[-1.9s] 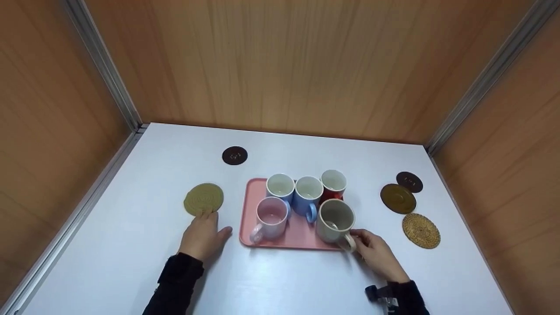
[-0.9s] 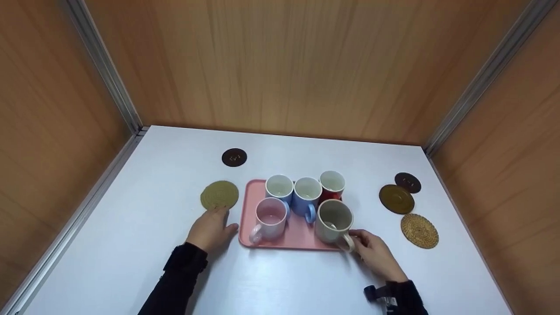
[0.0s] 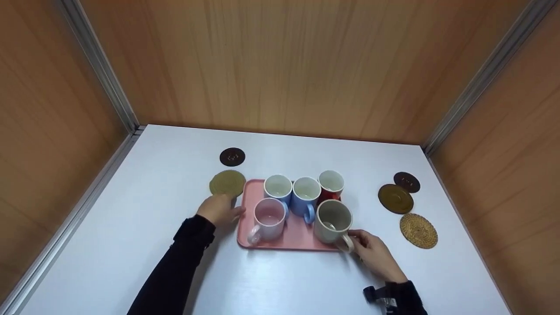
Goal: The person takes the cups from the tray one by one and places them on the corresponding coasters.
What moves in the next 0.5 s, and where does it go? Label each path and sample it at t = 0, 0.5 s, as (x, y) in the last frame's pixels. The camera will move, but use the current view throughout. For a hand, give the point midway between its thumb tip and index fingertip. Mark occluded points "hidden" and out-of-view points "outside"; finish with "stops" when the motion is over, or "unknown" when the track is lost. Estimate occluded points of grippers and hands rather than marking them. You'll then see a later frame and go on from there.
olive green coaster: (227, 185) (242, 167)
left hand: (236, 205) (252, 184)

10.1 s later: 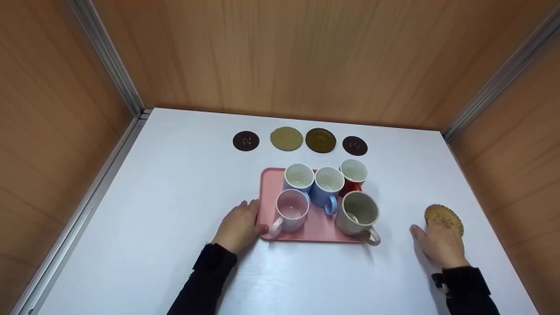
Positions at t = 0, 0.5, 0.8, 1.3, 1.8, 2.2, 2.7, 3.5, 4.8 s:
golden patterned coaster: (444, 221) (420, 191) (403, 178) (394, 167) (386, 163) (384, 162) stops
right hand: (419, 225) (396, 200) (383, 190) (377, 176) (371, 177) (369, 176) (377, 178) stops

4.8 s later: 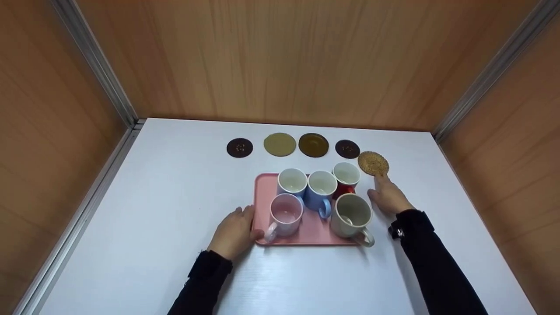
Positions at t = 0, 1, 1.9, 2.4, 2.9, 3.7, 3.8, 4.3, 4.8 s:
pink mug: (286, 214) (286, 214) (286, 214) (286, 214) (286, 214) (286, 214) (286, 216) (272, 215) (234, 173)
left hand: (254, 220) (254, 220) (246, 226) (236, 232) (238, 243) (273, 237) (272, 235) (254, 229) (224, 190)
right hand: (369, 182) (355, 204) (357, 212) (356, 215) stops

